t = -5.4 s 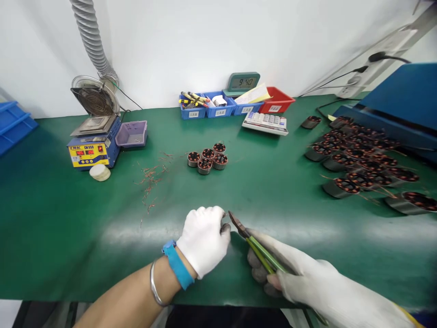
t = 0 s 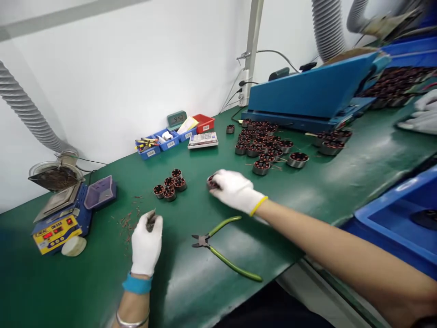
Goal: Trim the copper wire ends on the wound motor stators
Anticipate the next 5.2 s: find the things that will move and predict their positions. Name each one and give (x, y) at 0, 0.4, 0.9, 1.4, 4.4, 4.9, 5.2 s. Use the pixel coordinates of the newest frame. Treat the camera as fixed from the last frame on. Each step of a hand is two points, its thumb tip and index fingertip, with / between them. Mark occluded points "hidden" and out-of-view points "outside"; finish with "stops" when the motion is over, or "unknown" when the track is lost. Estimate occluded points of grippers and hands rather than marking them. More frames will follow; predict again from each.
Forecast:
copper-wound motor stator: (169, 193) (169, 193) (169, 193) (169, 193) (169, 193) (190, 225) (200, 248)
left hand: (159, 216)/(155, 213) (166, 219)/(164, 215) (171, 222)/(168, 217) (177, 224)/(174, 221) (169, 212)/(152, 200) (189, 223)/(186, 228) (201, 245)/(199, 256)
right hand: (212, 192)/(214, 187) (216, 182)/(216, 170) (264, 172)/(262, 168) (252, 161)/(256, 155) (236, 218)/(226, 205) (222, 212)/(214, 194) (213, 257)/(205, 222)

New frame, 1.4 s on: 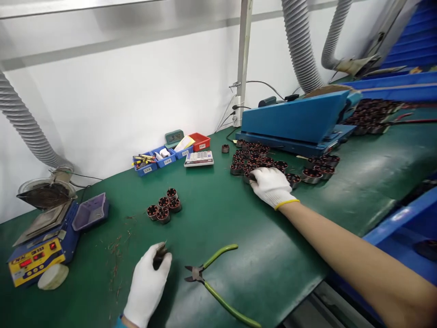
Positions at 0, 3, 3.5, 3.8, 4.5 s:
copper-wound motor stator: (163, 215) (163, 215) (182, 253) (192, 282) (192, 296)
left hand: (168, 250)/(166, 245) (162, 234)/(145, 219) (181, 249)/(179, 255) (193, 276)/(192, 289) (171, 302)/(172, 251)
right hand: (247, 181)/(251, 176) (231, 244)/(222, 228) (217, 238)/(210, 217) (207, 293)/(199, 248) outside/(184, 277)

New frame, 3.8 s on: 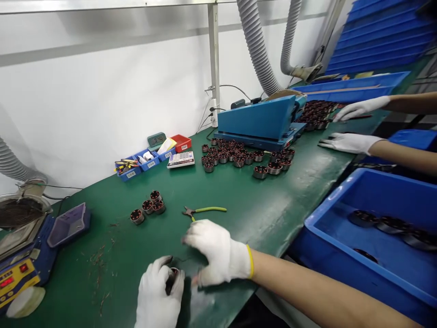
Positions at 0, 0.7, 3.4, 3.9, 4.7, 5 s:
copper-wound motor stator: (172, 280) (172, 292) hidden hidden (176, 268) (172, 271)
left hand: (175, 274)/(174, 288) (153, 303)/(154, 254) unknown
right hand: (187, 287)/(180, 247) (186, 324)/(168, 277) (221, 189)/(232, 171) (237, 172)/(242, 166) (215, 177)/(224, 165) (192, 267)/(184, 247)

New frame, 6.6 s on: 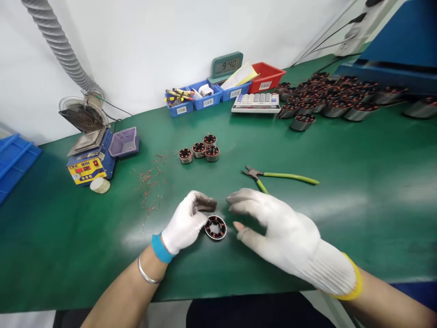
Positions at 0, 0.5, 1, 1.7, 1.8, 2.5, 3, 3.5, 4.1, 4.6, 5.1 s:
left hand: (211, 219)/(210, 205) (209, 209)/(209, 204) (223, 257)/(209, 186) (230, 252)/(213, 183) (231, 252)/(214, 183) (198, 224)/(196, 182) (223, 236)/(224, 224) (223, 236)/(220, 223) (228, 237)/(220, 225) stops
right hand: (239, 216)/(232, 214) (222, 228)/(213, 222) (224, 239)/(222, 241) unknown

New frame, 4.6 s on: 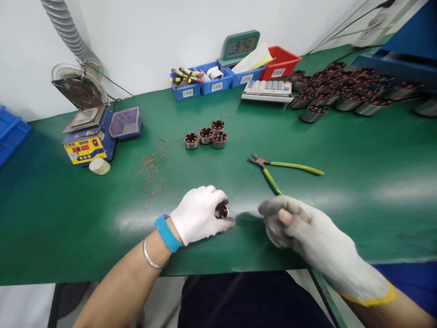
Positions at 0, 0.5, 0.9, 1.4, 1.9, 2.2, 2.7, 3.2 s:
copper-wound motor stator: (221, 210) (221, 211) (220, 210) (221, 211) (225, 211) (228, 211) (223, 217) (220, 220)
left hand: (233, 221)/(223, 207) (234, 221)/(223, 207) (233, 220)/(222, 207) (231, 222)/(224, 207) (231, 215)/(232, 220) (232, 217)/(234, 221) (226, 209)/(225, 215) (227, 222)/(225, 199)

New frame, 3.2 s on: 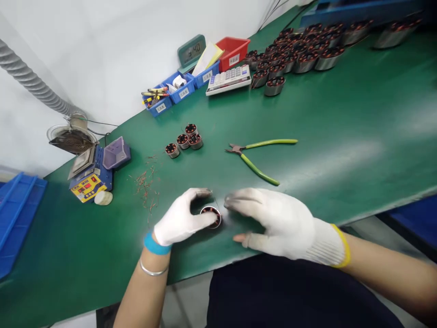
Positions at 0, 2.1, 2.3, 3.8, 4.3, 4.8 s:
copper-wound motor stator: (210, 218) (211, 209) (208, 225) (221, 211) (220, 210) (224, 220)
left hand: (216, 218)/(212, 197) (163, 206)/(175, 194) (203, 194)/(227, 210) (211, 216)/(220, 211) (228, 215)/(209, 180) (223, 230)/(221, 183)
right hand: (232, 227)/(222, 212) (219, 202)/(227, 211) (218, 213)/(222, 223) unknown

